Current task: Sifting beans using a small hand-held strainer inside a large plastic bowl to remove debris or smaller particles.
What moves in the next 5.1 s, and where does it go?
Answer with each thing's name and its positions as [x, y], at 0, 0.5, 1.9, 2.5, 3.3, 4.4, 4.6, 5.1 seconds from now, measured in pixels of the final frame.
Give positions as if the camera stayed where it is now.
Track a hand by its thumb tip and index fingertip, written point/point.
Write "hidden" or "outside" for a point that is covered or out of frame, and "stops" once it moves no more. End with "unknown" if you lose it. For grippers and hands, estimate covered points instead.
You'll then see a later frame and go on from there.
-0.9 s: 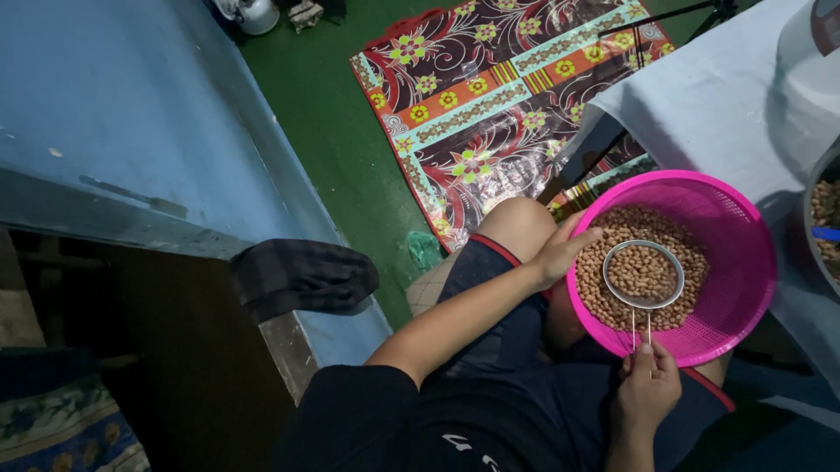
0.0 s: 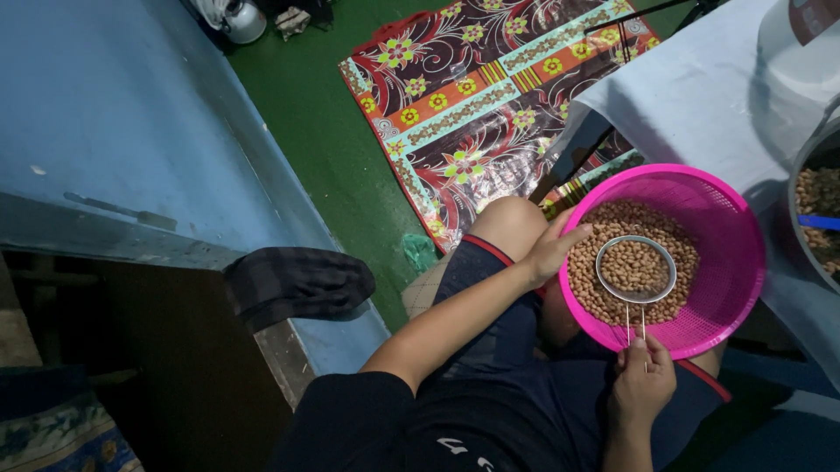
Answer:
small metal hand strainer: [635, 270] [635, 270] [667, 267] [682, 266] [667, 272] [659, 271] [661, 270] [649, 271]
left hand: [589, 226]/[590, 207] [589, 226]/[590, 207] [582, 264]/[562, 222] [591, 270]/[568, 223] stops
right hand: [639, 339]/[637, 331] [640, 340]/[641, 335] [666, 347]/[658, 330] [664, 349]/[658, 332] [653, 351]/[649, 334] [650, 349]/[647, 330] stops

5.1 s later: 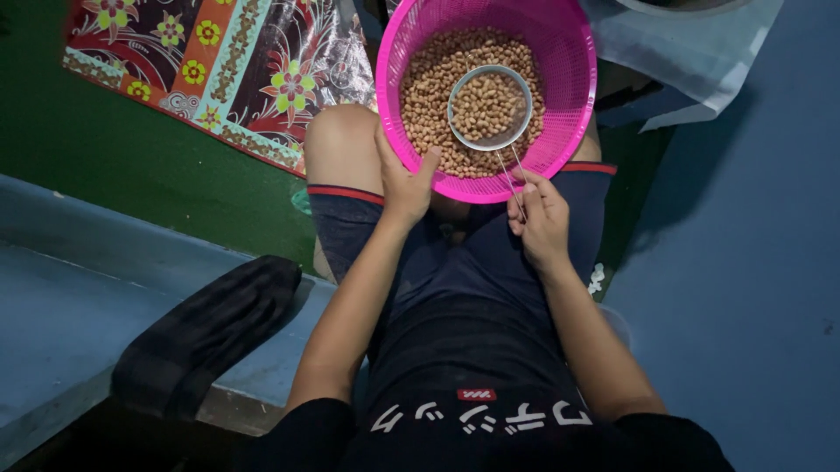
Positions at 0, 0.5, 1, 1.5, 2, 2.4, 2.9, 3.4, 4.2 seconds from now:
pink plastic colander bowl: [487, 89] [488, 84] [490, 84] [489, 87] [490, 88] [490, 88] [488, 89] [492, 119] [542, 256]
small metal hand strainer: [490, 109] [489, 108] [487, 110] [487, 114] [486, 114] [487, 114] [486, 115] [484, 145] [539, 222]
left hand: [436, 150]/[388, 112] [437, 151]/[389, 115] [438, 151]/[389, 112] [439, 151]/[388, 111] [438, 153]/[390, 112] [436, 153]/[389, 112] [426, 145]/[383, 110] [424, 172]/[390, 114] [461, 260]/[447, 211]
right hand: [529, 185]/[515, 170] [528, 186]/[517, 169] [525, 186]/[514, 172] [523, 188]/[513, 171] [522, 188]/[513, 171] [522, 188]/[512, 172] [522, 189]/[513, 172] [534, 212]/[522, 195] [601, 279]/[597, 259]

